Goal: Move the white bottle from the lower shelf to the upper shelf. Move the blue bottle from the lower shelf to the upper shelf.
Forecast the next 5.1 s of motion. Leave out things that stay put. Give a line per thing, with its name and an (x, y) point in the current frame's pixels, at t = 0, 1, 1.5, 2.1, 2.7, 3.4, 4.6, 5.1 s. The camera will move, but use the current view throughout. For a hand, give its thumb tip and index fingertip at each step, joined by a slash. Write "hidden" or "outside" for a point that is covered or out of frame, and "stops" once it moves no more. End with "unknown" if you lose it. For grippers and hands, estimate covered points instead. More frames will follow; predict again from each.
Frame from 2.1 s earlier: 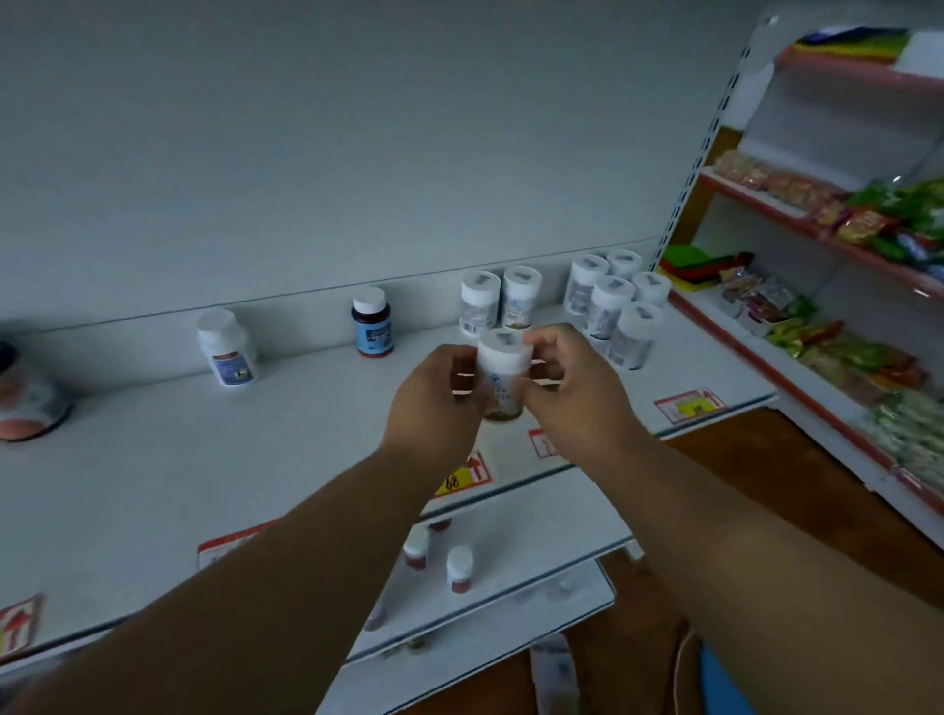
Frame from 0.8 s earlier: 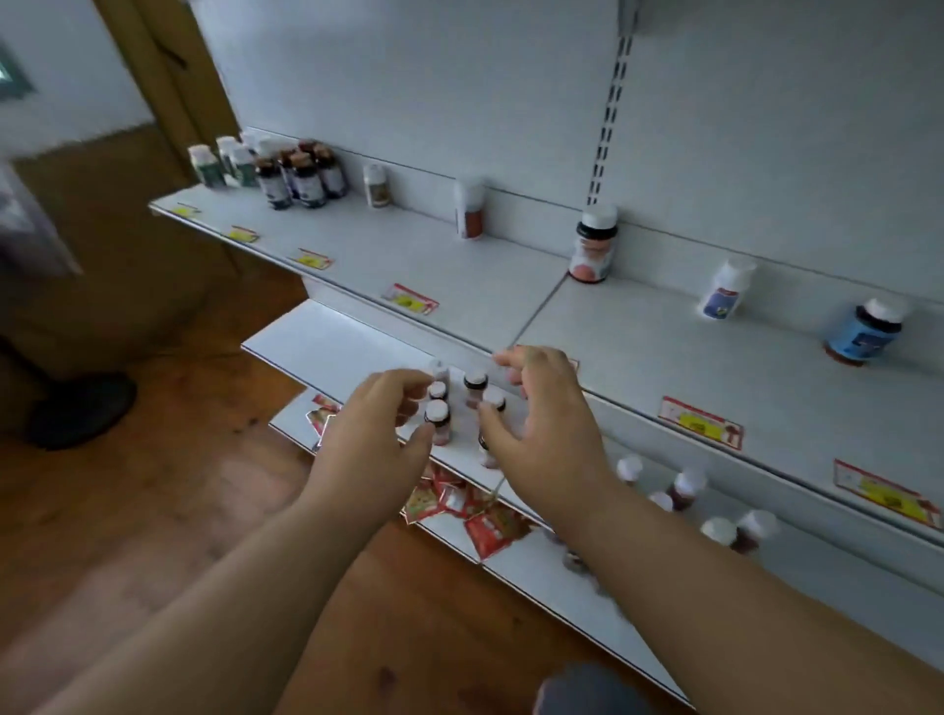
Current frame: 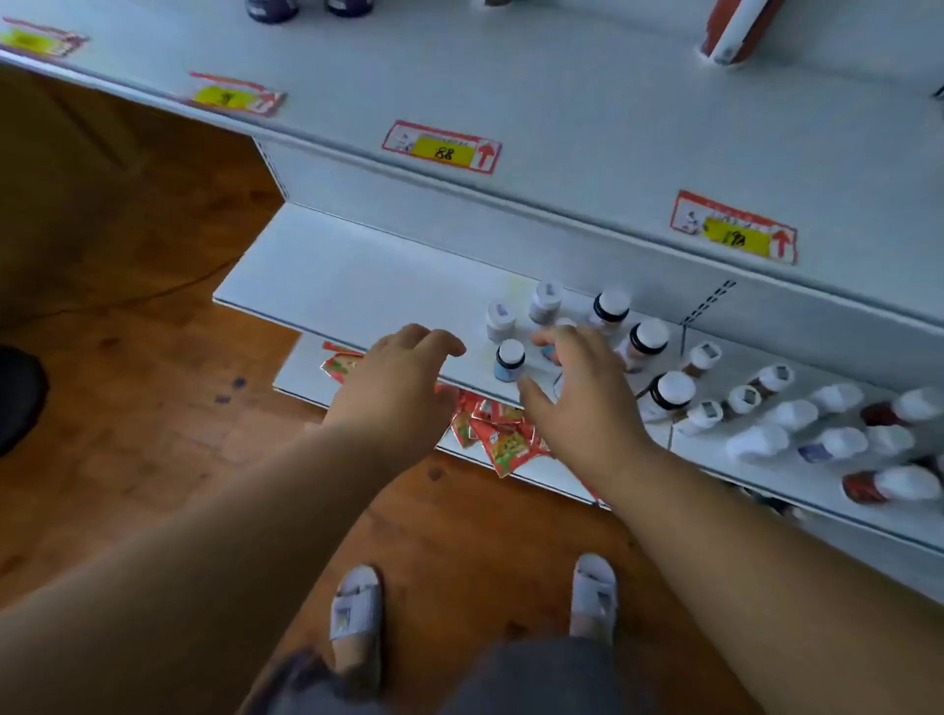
white bottle with gold-trimmed label: (500, 323) (465, 303) (406, 455) hidden hidden outside outside outside
left hand: (450, 379)/(461, 334) (454, 302)/(450, 270) (375, 467)/(397, 398) unknown
right hand: (521, 380)/(529, 340) (473, 291)/(468, 276) (413, 453)/(439, 396) unknown

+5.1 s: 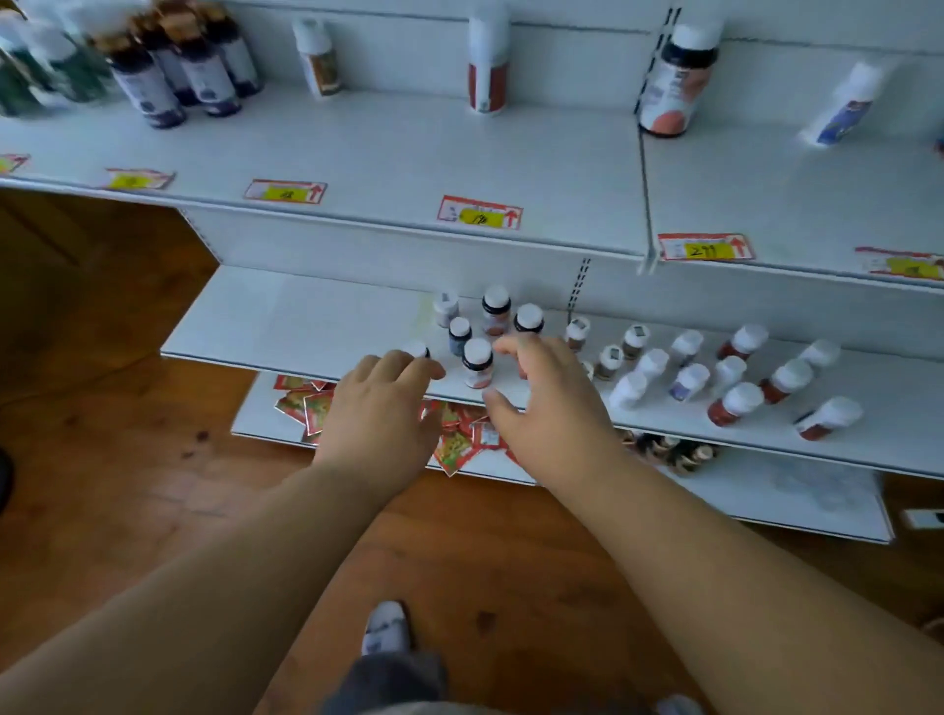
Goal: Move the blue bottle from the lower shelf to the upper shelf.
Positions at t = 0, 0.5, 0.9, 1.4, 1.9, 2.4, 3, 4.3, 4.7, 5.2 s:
dark bottle with blue label: (417, 352) (417, 352) (416, 362) (441, 435) outside outside outside outside stops
left hand: (432, 414)/(433, 372) (401, 386)/(397, 362) (410, 373)/(408, 354) (422, 453)/(431, 425) outside outside outside (891, 204)/(924, 170) (556, 308)/(572, 276) (391, 337)/(406, 313)
right hand: (487, 393)/(489, 345) (426, 385)/(432, 364) (418, 371)/(423, 354) (437, 448)/(455, 383) outside outside outside outside (670, 270)/(667, 211) (431, 342)/(434, 313)

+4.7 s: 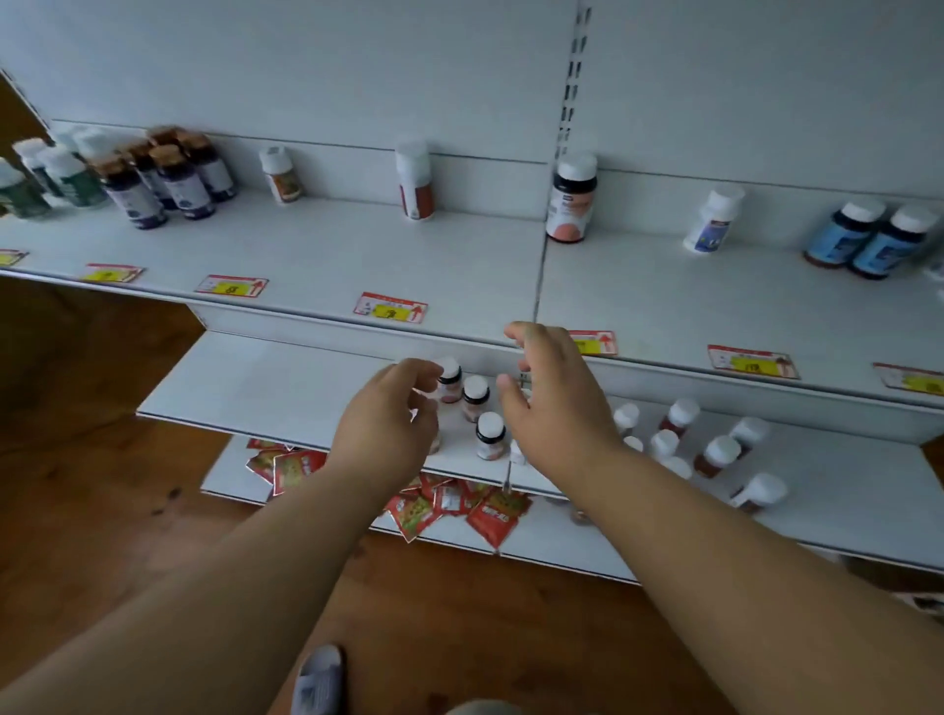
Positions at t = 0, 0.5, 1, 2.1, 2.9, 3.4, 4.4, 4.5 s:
dark bottle with blue label: (410, 404) (410, 404) (407, 403) (363, 516) (926, 333) (862, 261) stops
left hand: (424, 398)/(441, 371) (321, 410)/(337, 389) (399, 414)/(396, 395) (353, 497)/(370, 474) (908, 335)/(921, 300) (848, 272)/(841, 250) (587, 453)/(587, 410) (522, 478)/(522, 433)
right hand: (506, 372)/(504, 324) (353, 416)/(360, 390) (408, 402)/(414, 392) (360, 516)/(367, 474) outside (871, 263)/(887, 243) (639, 441)/(639, 389) (572, 469)/(569, 417)

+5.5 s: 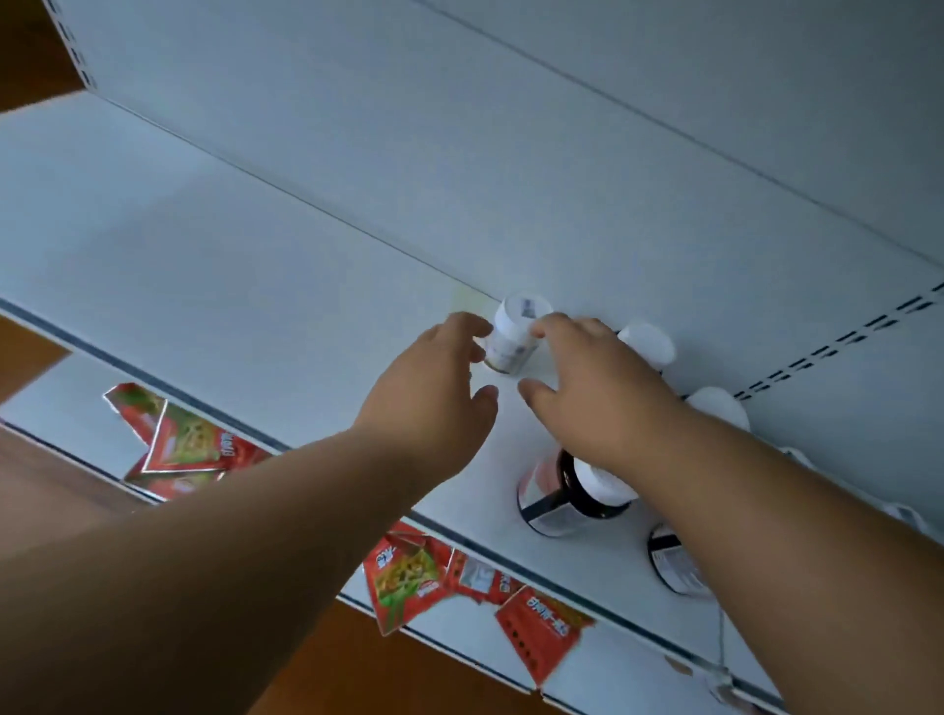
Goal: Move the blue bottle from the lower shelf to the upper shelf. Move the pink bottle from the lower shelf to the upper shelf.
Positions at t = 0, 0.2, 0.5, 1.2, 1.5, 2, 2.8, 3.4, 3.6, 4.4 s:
white bottle with gold-trimmed label: (515, 333) (520, 326) (490, 334) hidden hidden hidden hidden hidden hidden hidden
left hand: (491, 385)/(486, 324) (517, 354)/(491, 300) (478, 340)/(471, 306) unknown
right hand: (520, 376)/(529, 327) (540, 343)/(542, 306) (524, 334)/(504, 294) unknown

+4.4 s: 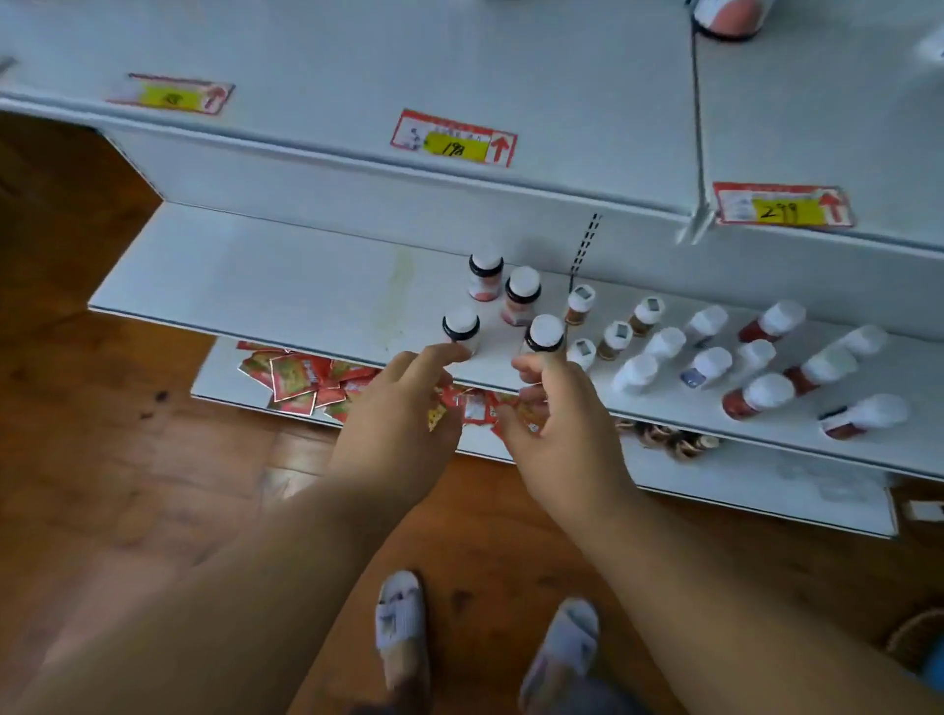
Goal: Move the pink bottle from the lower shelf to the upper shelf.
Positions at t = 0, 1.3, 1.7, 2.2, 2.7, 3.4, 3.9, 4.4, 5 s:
dark bottle with pink label: (460, 332) (484, 579) outside outside outside outside stops
dark bottle with pink label: (544, 338) (544, 338) (544, 338) (544, 338) (544, 338) (544, 338) (544, 338) (544, 338) (532, 363)
left hand: (454, 409)/(464, 349) (448, 625)/(463, 578) outside outside outside (888, 6)/outside (597, 323)/(628, 250) (502, 369)/(518, 340) (525, 371)/(524, 352)
right hand: (499, 405)/(510, 359) (520, 578)/(553, 486) unknown

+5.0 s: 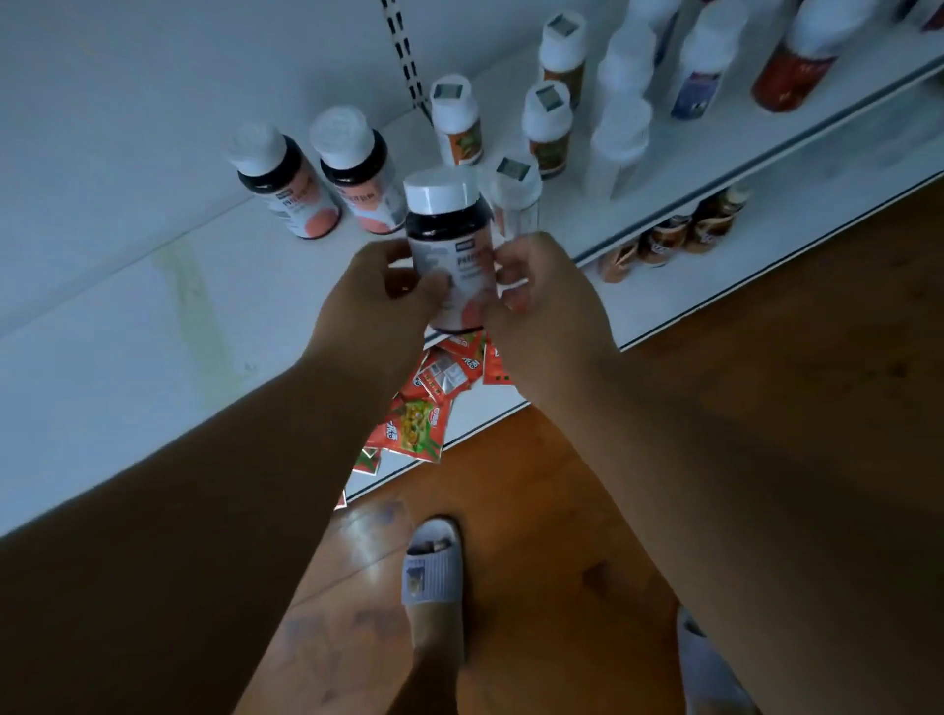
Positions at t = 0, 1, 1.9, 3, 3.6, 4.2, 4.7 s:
dark bottle with pink label: (286, 183) (286, 183) (286, 183) (286, 183) (275, 175) (267, 293) hidden

